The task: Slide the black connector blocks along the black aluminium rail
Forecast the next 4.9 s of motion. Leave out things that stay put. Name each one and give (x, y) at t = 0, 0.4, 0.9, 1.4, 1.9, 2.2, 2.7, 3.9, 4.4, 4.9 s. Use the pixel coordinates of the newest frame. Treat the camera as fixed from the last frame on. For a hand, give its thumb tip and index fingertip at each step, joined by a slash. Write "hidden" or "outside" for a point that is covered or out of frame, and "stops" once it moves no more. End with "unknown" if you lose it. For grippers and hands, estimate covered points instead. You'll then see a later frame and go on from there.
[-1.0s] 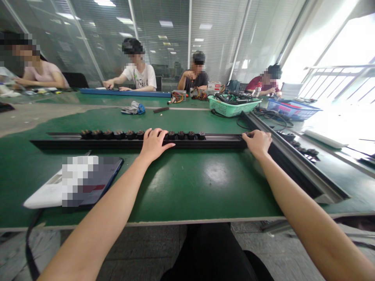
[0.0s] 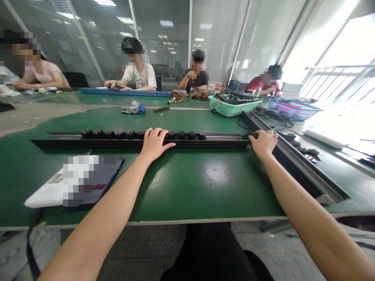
black connector block: (253, 135) (249, 134) (247, 134) (243, 134) stops
right hand: (251, 136)/(255, 134) (252, 138)/(251, 134) (225, 136)/(220, 131) (202, 146)/(197, 133) (203, 143)/(198, 134) (204, 143)/(198, 134) (207, 143)/(200, 134) (208, 143)/(202, 134) stops

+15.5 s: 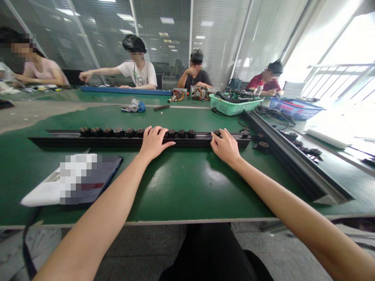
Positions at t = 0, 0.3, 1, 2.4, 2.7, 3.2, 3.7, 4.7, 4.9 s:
black connector block: (217, 135) (217, 135) (218, 135) (222, 135) (222, 135) (223, 135) stops
right hand: (214, 139)/(211, 133) (214, 139)/(211, 133) (215, 139)/(212, 134) (223, 138)/(214, 133) (224, 138)/(215, 133) (224, 138)/(215, 134) (225, 138)/(216, 134) stops

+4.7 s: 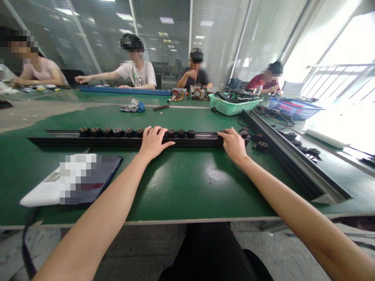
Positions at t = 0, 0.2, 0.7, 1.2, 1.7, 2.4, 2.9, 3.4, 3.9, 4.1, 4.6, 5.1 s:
right hand: (226, 139)/(216, 134) (226, 139)/(217, 134) (224, 137)/(217, 133) (223, 135)/(218, 128) (221, 135)/(217, 130) (223, 134)/(219, 130) (224, 134)/(219, 130) (225, 134)/(221, 130) (226, 134)/(221, 130) (226, 134)/(221, 131) (227, 134)/(222, 131) (228, 134)/(224, 129)

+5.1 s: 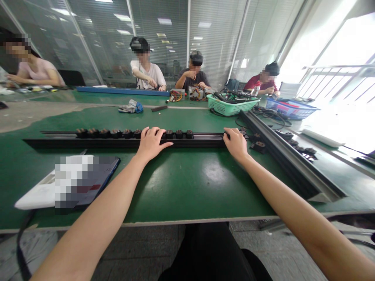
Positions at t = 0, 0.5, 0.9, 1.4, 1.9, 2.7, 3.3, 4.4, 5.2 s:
black connector block: (228, 136) (229, 136) (229, 136) (229, 136) (231, 136) (232, 136) (234, 136) (237, 135) (237, 134)
right hand: (226, 134)/(222, 130) (226, 133)/(223, 131) (226, 133)/(223, 131) (227, 133)/(224, 131) (228, 133)/(224, 131) (230, 133)/(226, 131) (231, 133)/(227, 132) (231, 131)/(235, 131) (232, 133)/(235, 135)

